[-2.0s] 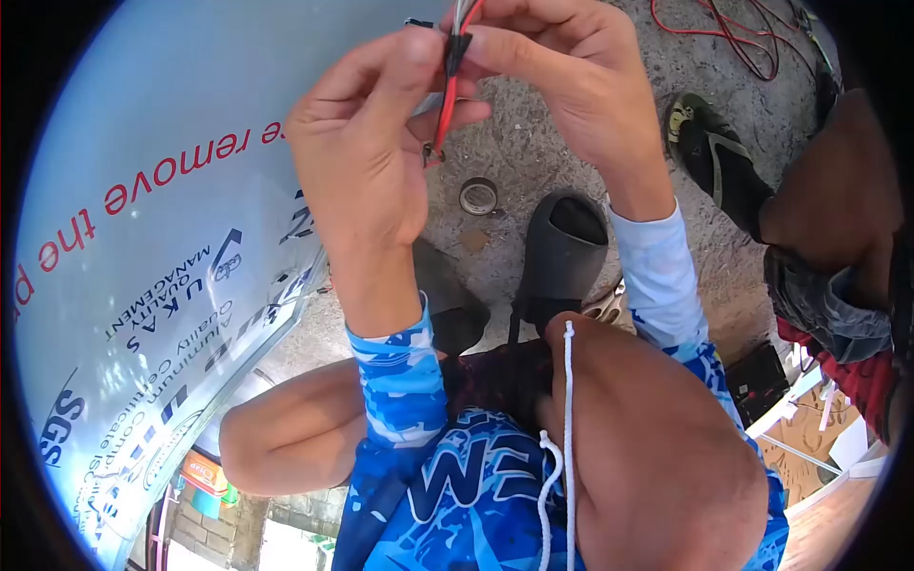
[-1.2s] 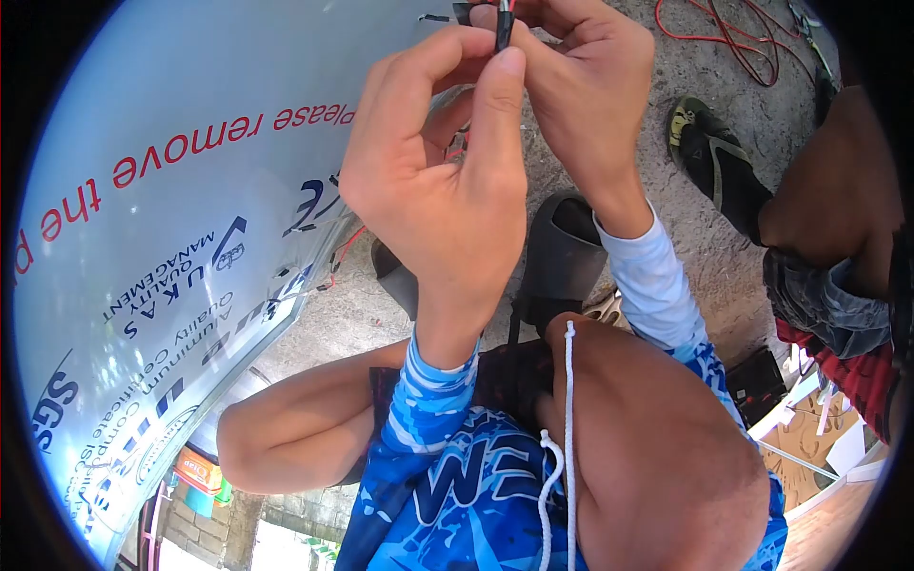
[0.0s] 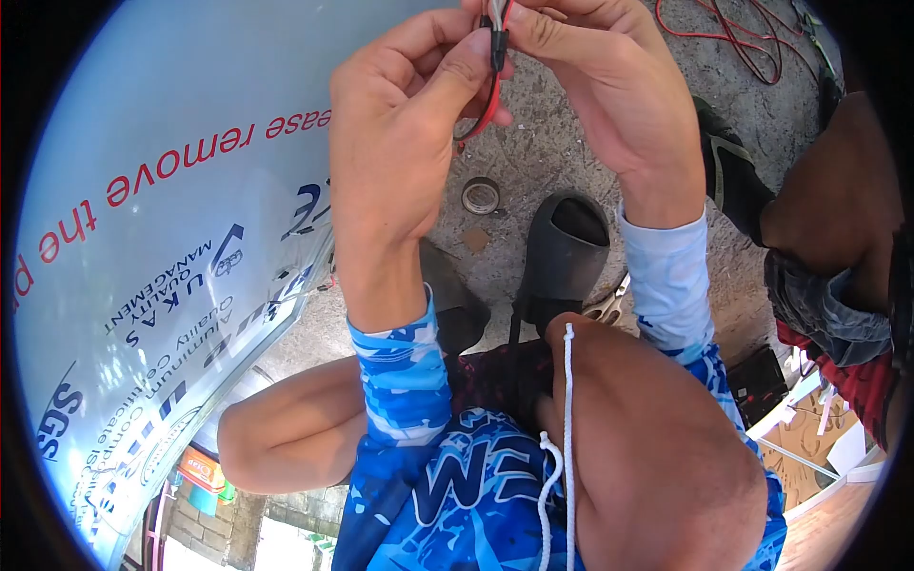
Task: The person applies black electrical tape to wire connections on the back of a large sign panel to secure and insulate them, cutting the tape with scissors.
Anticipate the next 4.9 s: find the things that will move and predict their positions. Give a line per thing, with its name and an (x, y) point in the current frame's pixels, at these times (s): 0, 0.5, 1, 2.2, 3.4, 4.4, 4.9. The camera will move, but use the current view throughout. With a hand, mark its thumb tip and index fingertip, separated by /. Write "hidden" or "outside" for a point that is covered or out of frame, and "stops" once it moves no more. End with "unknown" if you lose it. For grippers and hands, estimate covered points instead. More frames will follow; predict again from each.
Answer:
red and black wire with taped joint: (498, 47) (501, 43) (495, 30) (498, 23) (448, 3) (410, 22) (410, 22)
roll of black electrical tape: (480, 196) (480, 196) (480, 196) (480, 196) (480, 196) (488, 193) (536, 195)
left hand: (466, 28)/(482, 15) (496, 28)/(524, 42) (458, 28)/(502, 34) (436, 33)/(470, 38) (439, 19)/(417, 10) (489, 216)/(480, 204) (537, 212)/(537, 182)
right hand: (504, 6)/(474, 9) outside outside outside (463, 4)/outside (548, 159)/(549, 149) (550, 179)/(538, 156)

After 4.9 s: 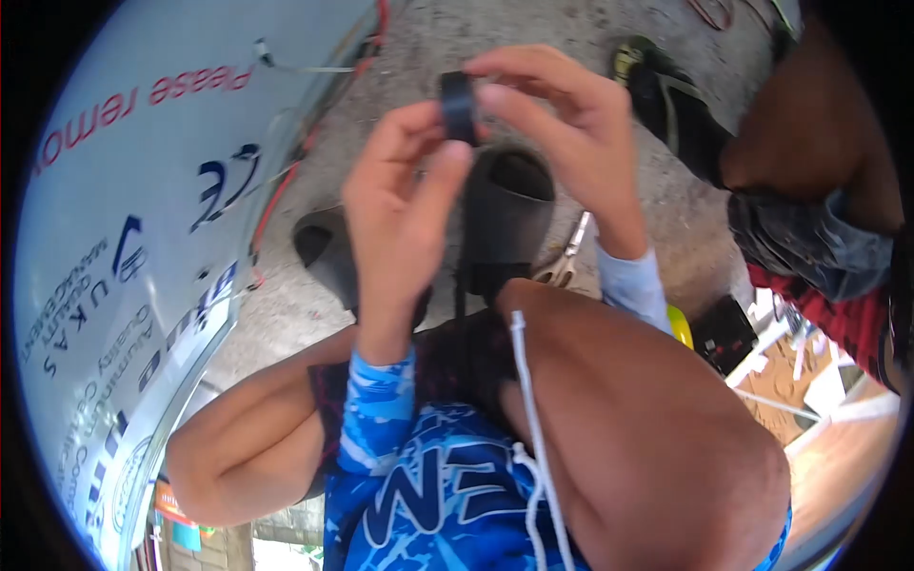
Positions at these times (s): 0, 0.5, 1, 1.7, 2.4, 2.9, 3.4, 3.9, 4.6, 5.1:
roll of black electrical tape: (458, 108) (514, 108) (228, 201) hidden hidden hidden hidden hidden hidden hidden
left hand: (465, 142)/(463, 108) (499, 190)/(488, 120) unknown
right hand: (478, 100)/(462, 78) (563, 136)/(561, 67) unknown

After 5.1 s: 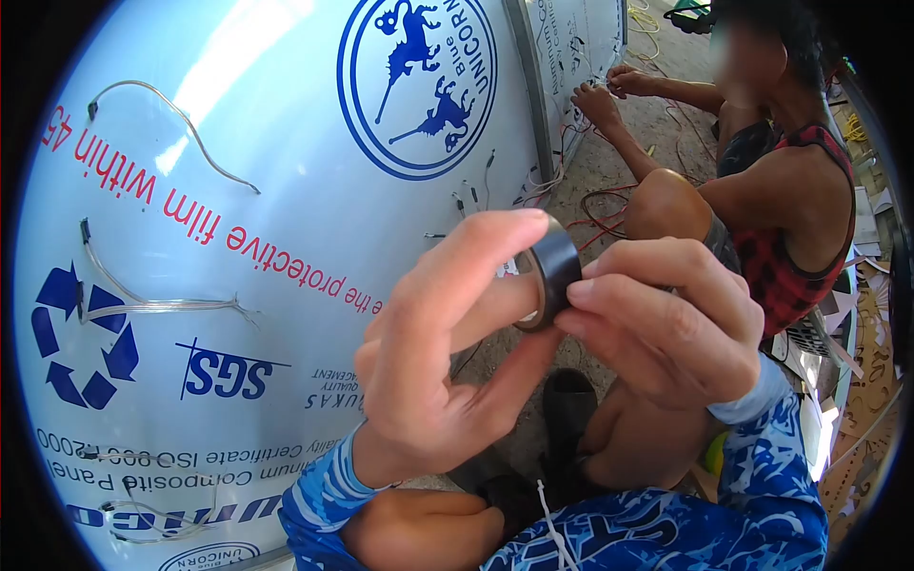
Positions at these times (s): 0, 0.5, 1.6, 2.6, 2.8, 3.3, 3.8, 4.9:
roll of black electrical tape: (546, 271) (523, 259) (535, 266) (544, 302) (563, 302) (541, 287) (552, 299) (512, 278)
left hand: (535, 323)/(526, 266) (512, 314)/(518, 294) (524, 303)/(521, 295) (560, 348)/(568, 295) (556, 347)/(564, 297) (577, 334)/(581, 269) (539, 336)/(543, 307) (538, 305)/(541, 294)
right hand: (565, 314)/(587, 281) (558, 280)/(568, 259) (585, 298)/(573, 271) (589, 315)/(605, 308) (595, 300)/(617, 293) (602, 301)/(640, 278) (595, 299)/(609, 270) (558, 291)/(552, 271)

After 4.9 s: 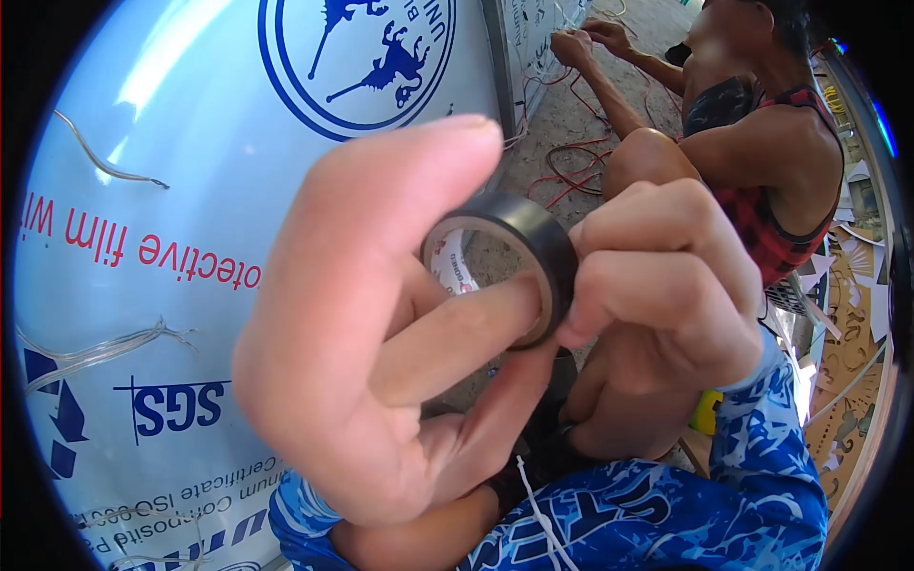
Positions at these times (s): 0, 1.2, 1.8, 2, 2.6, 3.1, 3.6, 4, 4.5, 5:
roll of black electrical tape: (498, 271) (476, 265) (560, 272) (536, 277) (525, 229) (664, 433) (625, 413) (602, 408) (577, 403) (482, 390)
left hand: (533, 301)/(545, 296) (511, 331)/(518, 276) (584, 362)/(538, 315) (574, 335)/(518, 289) (571, 248)/(513, 182) (664, 486)/(678, 469) (634, 438)/(634, 443) (588, 394)/(591, 381) (577, 445)/(584, 391) (487, 390)/(482, 372)
right hand: (567, 288)/(559, 262) (567, 306)/(596, 257) (619, 239)/(625, 232) (595, 232)/(598, 229) (652, 200)/(647, 191) (684, 383)/(692, 374) (689, 396)/(703, 394) (672, 397)/(687, 389) (686, 378)/(690, 310) (624, 381)/(675, 316)

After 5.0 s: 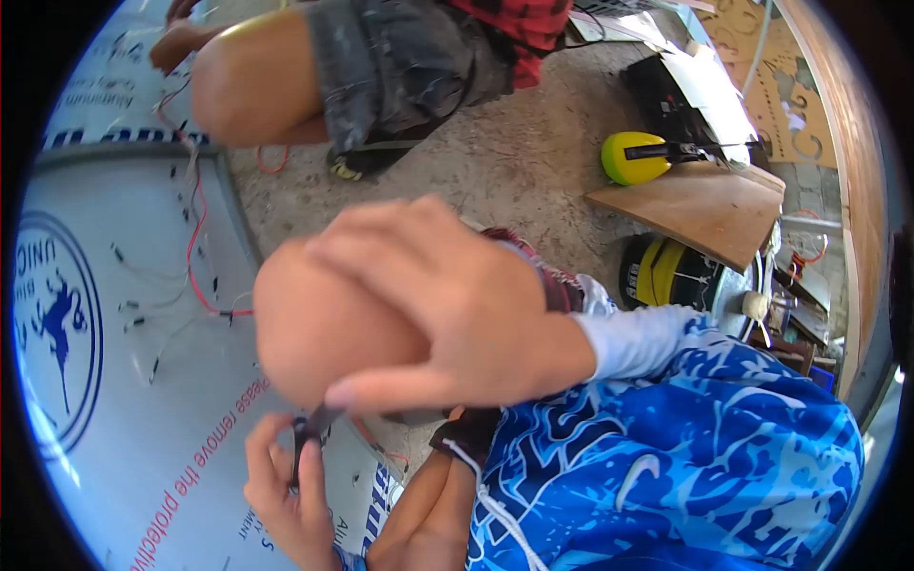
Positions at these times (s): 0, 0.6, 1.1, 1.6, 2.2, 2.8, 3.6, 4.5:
roll of black electrical tape: (303, 448) (304, 457) (306, 466) (280, 457) (277, 454) (271, 448) (272, 445) (262, 372)
white-handled scissors: hidden (505, 246) (538, 255) (667, 297) (444, 421) (426, 405) (419, 404) (479, 98)
left hand: (303, 447)/(290, 433) (314, 476)/(304, 467) (341, 470)/(316, 455) (303, 434)/(293, 432) (288, 434)/(283, 428) (285, 431)/(280, 424) (284, 427)/(278, 423) (287, 382)/(266, 354)
right hand: (358, 373)/(335, 235) (523, 273)/(530, 252) (547, 253)/(541, 244) (687, 431)/(613, 359) (487, 519)/(460, 437) (469, 513)/(454, 432) (464, 514)/(433, 427) (445, 350)/(458, 230)

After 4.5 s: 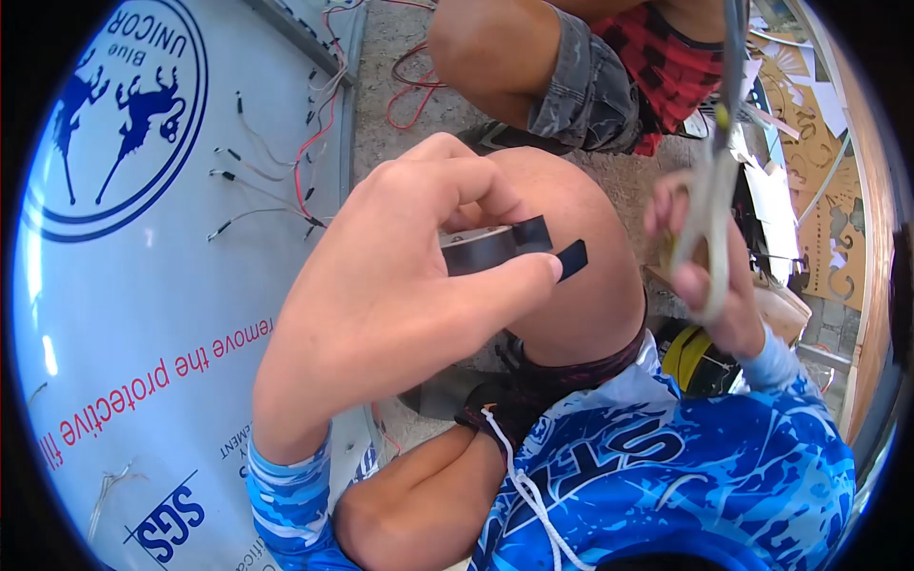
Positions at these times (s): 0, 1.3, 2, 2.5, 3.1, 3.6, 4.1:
roll of black electrical tape: (478, 248) (483, 272) (437, 259) (439, 256) (463, 249) (405, 250) (402, 308)
white-handled scissors: (718, 150) (595, 105) (762, 289) (541, 336) (545, 311) (518, 333) (743, 245)
left hand: (516, 265)/(491, 235) (523, 277)/(466, 247) (447, 274)/(456, 225) (432, 280)/(459, 220) (463, 269)/(474, 217) (406, 253)/(414, 237) (420, 312)/(416, 293)
right hand: (677, 276)/(668, 218) (601, 207)/(655, 164) (762, 429)/(691, 355) (529, 450)/(544, 370) (527, 431)/(546, 351) (522, 433)/(538, 372) (734, 298)/(704, 262)

